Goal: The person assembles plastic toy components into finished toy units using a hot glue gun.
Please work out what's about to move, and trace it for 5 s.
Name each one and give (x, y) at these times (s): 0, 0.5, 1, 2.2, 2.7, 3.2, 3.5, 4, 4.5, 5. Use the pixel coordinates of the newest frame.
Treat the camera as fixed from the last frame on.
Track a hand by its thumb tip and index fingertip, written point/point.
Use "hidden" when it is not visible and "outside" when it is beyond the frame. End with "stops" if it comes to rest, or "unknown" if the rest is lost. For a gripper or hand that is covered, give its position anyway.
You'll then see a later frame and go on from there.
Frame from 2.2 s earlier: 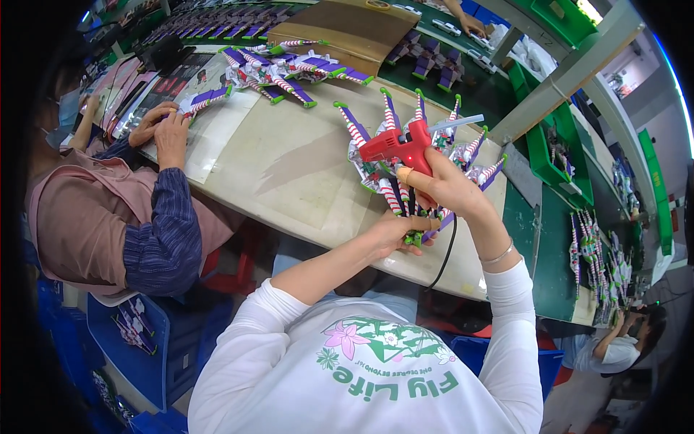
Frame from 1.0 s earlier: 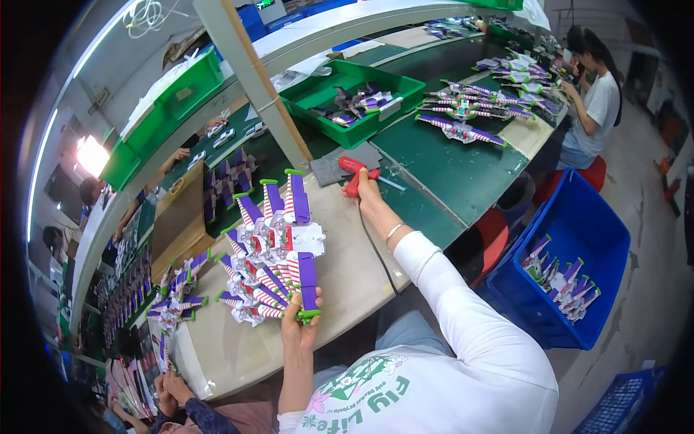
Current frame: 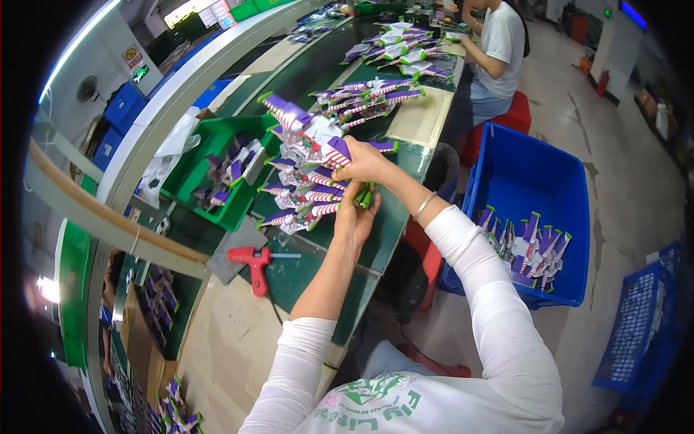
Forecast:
bunch of purple and white toy wings: (309, 168) (326, 142) (319, 144) (325, 155) stops
left hand: (356, 178)/(362, 176) (385, 141)/(388, 141) (359, 159)/(371, 156) (190, 423)/outside (190, 415)/(200, 429) (190, 416)/(199, 426) (192, 406)/(198, 421) (189, 412)/(197, 424) (193, 424)/(200, 425) (193, 426)/(189, 412)
right hand: (334, 179)/(346, 150) (353, 123)/(369, 103) (356, 124)/(355, 101) (168, 389)/(158, 379) (162, 388)/(156, 386) (187, 401)/(171, 382) (182, 381)/(171, 372) (199, 390)/(181, 366) (197, 410)/(182, 394) (204, 427)/(183, 406)

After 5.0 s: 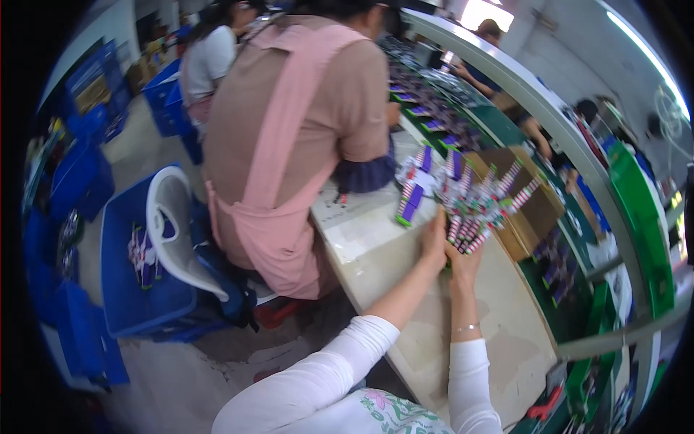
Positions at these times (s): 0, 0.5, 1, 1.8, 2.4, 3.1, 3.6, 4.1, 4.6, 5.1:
bunch of purple and white toy wings: (477, 201) (491, 205) (472, 196) (519, 321) (520, 352) (517, 352) (523, 352) (524, 356) (521, 356) (518, 353)
single purple and white toy wing: (415, 182) (415, 182) (415, 182) (438, 262) hidden hidden hidden hidden hidden hidden
left hand: (437, 208)/(451, 214) (453, 216)/(448, 214) (451, 211)/(442, 192) (453, 302)/(448, 303) (497, 348)/(488, 344) (493, 364)/(488, 361) (482, 378)/(479, 375) stops
right hand: (442, 241)/(470, 224) (466, 234)/(488, 218) (462, 221)/(463, 215) (480, 353)/(482, 346) (491, 364)/(494, 357) (498, 372)/(507, 376) (497, 374)/(507, 378) (501, 387)/(531, 387) (504, 384)/(529, 383) (503, 381)/(525, 379)

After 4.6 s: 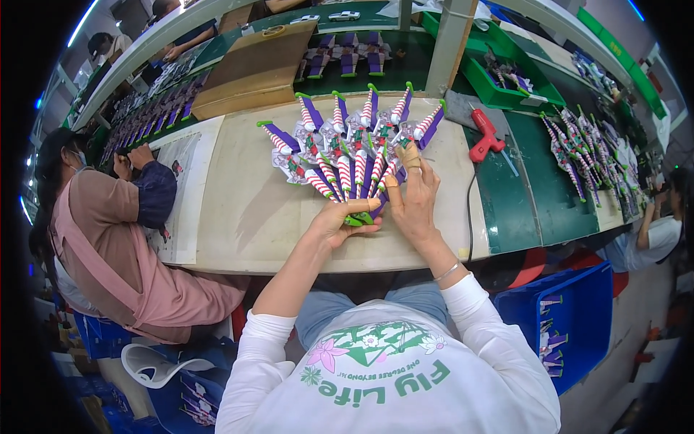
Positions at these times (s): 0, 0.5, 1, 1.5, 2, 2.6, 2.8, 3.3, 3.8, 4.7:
right hand: (390, 179)/(410, 149) (388, 178)/(407, 151) (389, 178)/(405, 152) (385, 178)/(398, 151) (386, 184)/(395, 156) (386, 182)/(400, 150) (388, 183)/(404, 150) (383, 174)/(392, 132) (378, 176)/(395, 131) (361, 182)/(377, 140)

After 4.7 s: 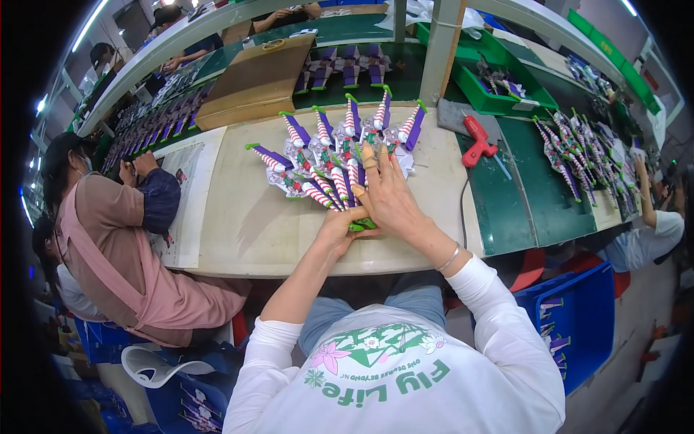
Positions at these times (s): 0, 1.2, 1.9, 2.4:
right hand: (356, 188)/(370, 148) (376, 182)/(394, 140) (373, 182)/(389, 145) (367, 180)/(390, 139)

